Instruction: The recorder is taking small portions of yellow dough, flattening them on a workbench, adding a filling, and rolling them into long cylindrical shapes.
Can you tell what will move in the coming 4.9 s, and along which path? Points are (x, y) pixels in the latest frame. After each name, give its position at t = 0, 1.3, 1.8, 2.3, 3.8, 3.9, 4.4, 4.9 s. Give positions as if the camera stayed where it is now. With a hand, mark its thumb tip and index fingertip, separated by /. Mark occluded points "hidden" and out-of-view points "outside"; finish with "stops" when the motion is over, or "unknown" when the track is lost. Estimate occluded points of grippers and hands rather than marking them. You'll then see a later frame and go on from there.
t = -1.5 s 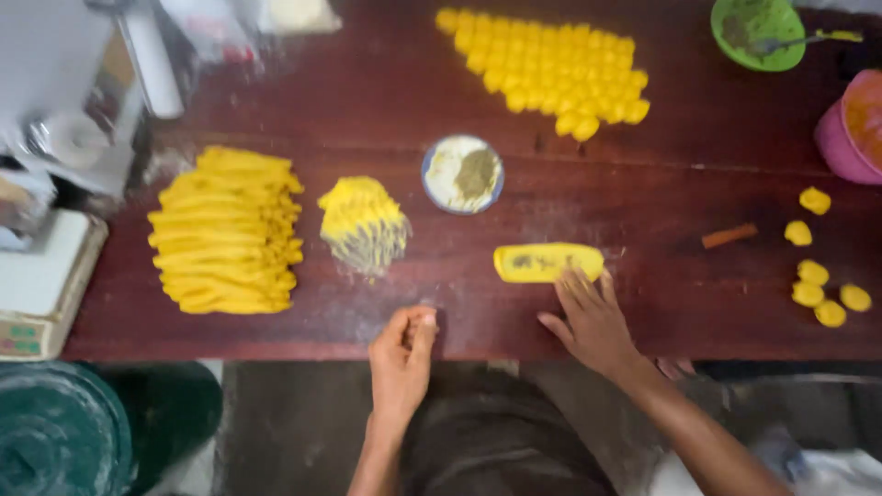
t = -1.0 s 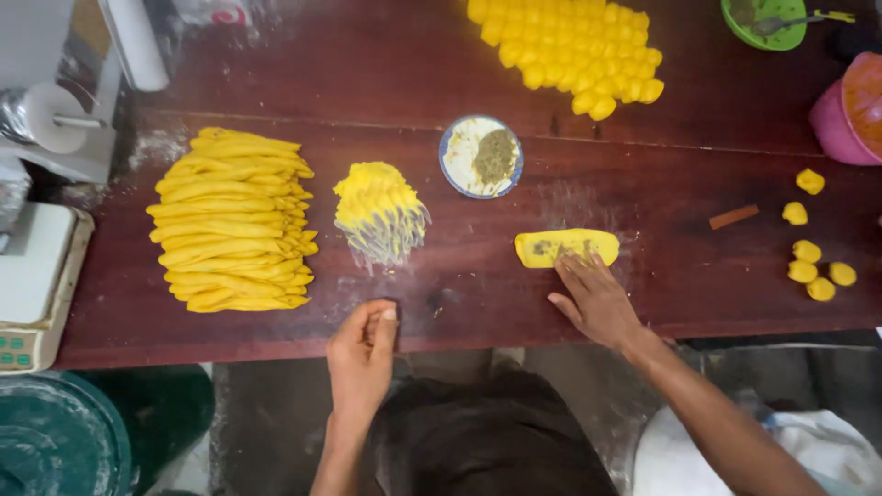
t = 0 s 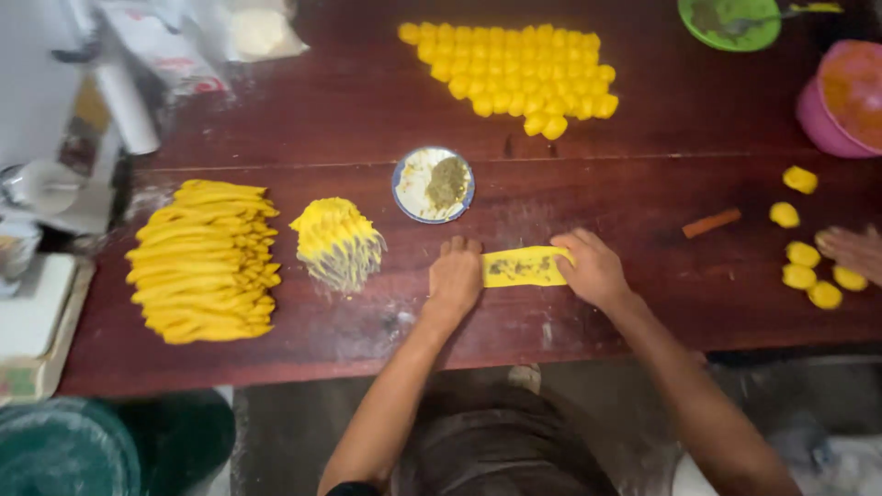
yellow dough portion: (521, 266) (520, 269) (535, 280) (519, 261) (520, 261) (521, 262) (535, 273) (439, 217)
left hand: (475, 264)/(476, 252) (510, 246)/(494, 196) (504, 282)/(492, 244) (514, 274)/(497, 217) (514, 275)/(504, 235) (525, 270)/(505, 229) (528, 295)/(523, 262) (415, 241)/(409, 222)
right hand: (553, 263)/(553, 247) (512, 259)/(521, 195) (533, 292)/(538, 250) (519, 277)/(516, 210) (525, 283)/(524, 234) (530, 291)/(526, 248) (554, 285)/(549, 259) (464, 221)/(460, 199)

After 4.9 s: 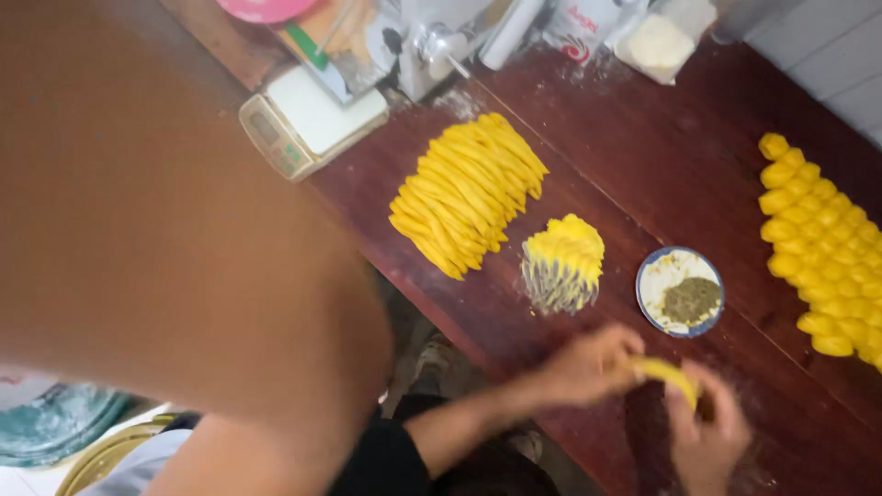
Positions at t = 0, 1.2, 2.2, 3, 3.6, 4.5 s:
yellow dough portion: (816, 324) (816, 324) (638, 407) (667, 456) (625, 409) (441, 443)
left hand: (635, 377)/(638, 352) (770, 332)/(760, 318) (633, 371)/(634, 398) (660, 407)/(656, 444) (629, 355)/(615, 390) (443, 429)/(427, 453)
right hand: (676, 392)/(692, 372) outside (657, 413)/(665, 402) (682, 463)/(687, 456) (629, 398)/(628, 395) (501, 300)/(521, 249)

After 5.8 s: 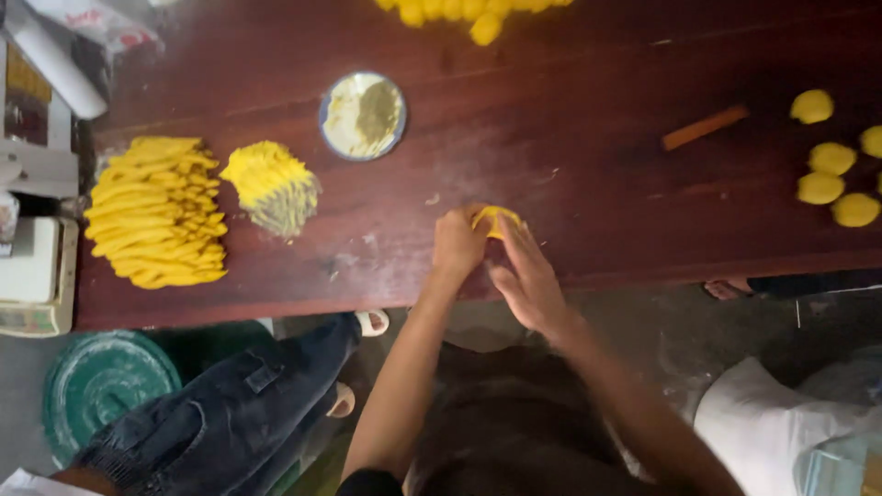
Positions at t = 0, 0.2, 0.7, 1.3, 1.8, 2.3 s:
yellow dough portion: (496, 220) (502, 221) (501, 221) (496, 216) (464, 202) (463, 207)
left hand: (487, 222)/(488, 213) (476, 229)/(484, 217) (463, 230)/(476, 221) (450, 218)/(461, 208) (435, 219)/(432, 202) (407, 209)/(414, 199)
right hand: (492, 272)/(501, 221) (489, 268)/(510, 224) (478, 262)/(520, 215) (428, 288)/(438, 241) (429, 261)/(435, 220) (476, 233)/(502, 177)

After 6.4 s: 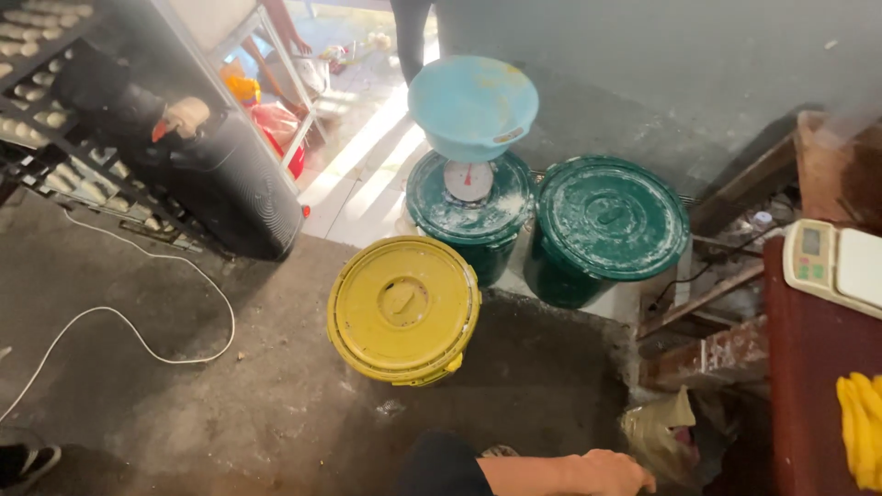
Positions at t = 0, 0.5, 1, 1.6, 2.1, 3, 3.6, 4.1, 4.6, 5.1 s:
left hand: outside (642, 493)/(649, 494) (635, 489)/(638, 486) (650, 465)/(659, 467) (685, 403)/(697, 408) (585, 393)/(591, 395) (598, 355)/(603, 356) (620, 402)/(631, 404) outside outside

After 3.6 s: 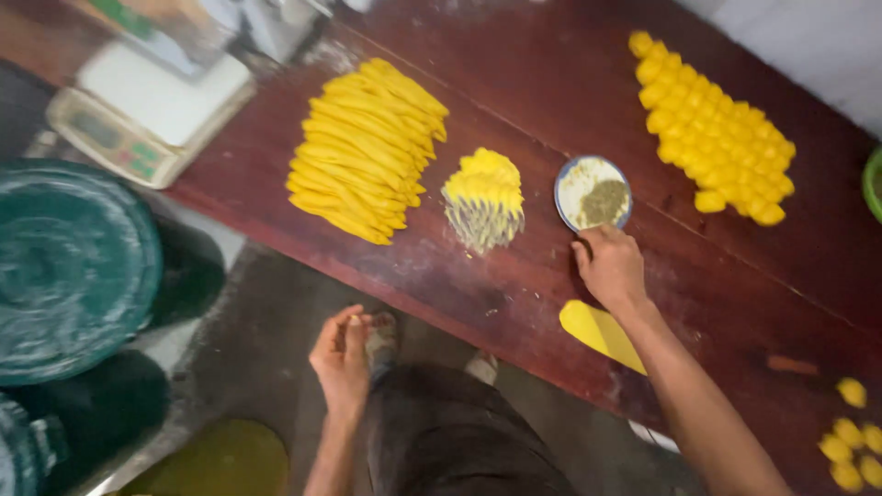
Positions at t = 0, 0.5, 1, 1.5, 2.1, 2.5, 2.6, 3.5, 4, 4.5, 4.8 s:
left hand: (355, 324)/(359, 311) (411, 326)/(416, 314) (525, 342)/(535, 332) (517, 299)/(529, 296) (536, 347)/(547, 342) (531, 346)/(540, 340) (525, 334)/(536, 329) (563, 302)/(568, 288) (556, 307)/(549, 306) (588, 341)/(614, 291) (612, 329)/(631, 273)
right hand: (578, 248)/(580, 242) (605, 325)/(598, 310) (597, 356)/(608, 325) (587, 385)/(617, 341) (654, 378)/(647, 350) (699, 389)/(655, 358) (687, 384)/(651, 361) (629, 337)/(633, 325) (634, 361)/(644, 354) (592, 348)/(638, 299) (601, 334)/(650, 284)

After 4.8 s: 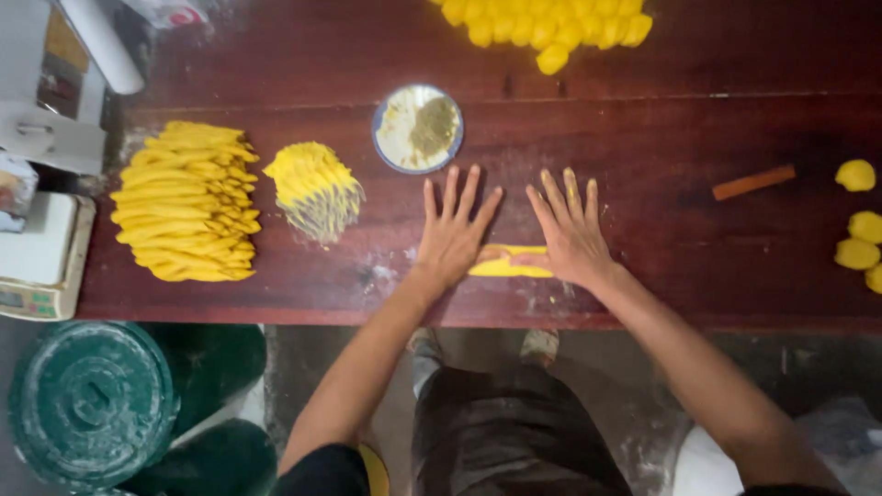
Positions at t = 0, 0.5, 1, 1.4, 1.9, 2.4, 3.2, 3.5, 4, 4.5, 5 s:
yellow dough portion: (513, 262) (522, 264) (503, 266) (496, 261) (509, 273) (519, 293) (311, 256) (115, 249) hidden hidden hidden
yellow dough portion: (553, 59) (553, 59) (553, 59) (553, 59) (553, 59) (553, 59) (553, 59) (553, 59) (553, 59) (553, 59) (475, 125)
left hand: (508, 252)/(499, 188) (499, 295)/(503, 256) (499, 278)/(489, 216) (487, 265)/(485, 220) (504, 278)/(501, 228) (501, 309)/(497, 279) (282, 262)/(287, 248) (76, 250)/(46, 226) (170, 210)/(133, 179) (210, 236)/(194, 211) (339, 260)/(332, 239)
right hand: (515, 259)/(530, 186) (522, 303)/(526, 266) (505, 280)/(507, 209) (502, 280)/(508, 227) (508, 281)/(514, 226) (538, 302)/(538, 277) (360, 262)/(354, 248) (205, 223)/(188, 194) (439, 249)/(444, 228) (557, 148)/(567, 140) (478, 135)/(491, 119)

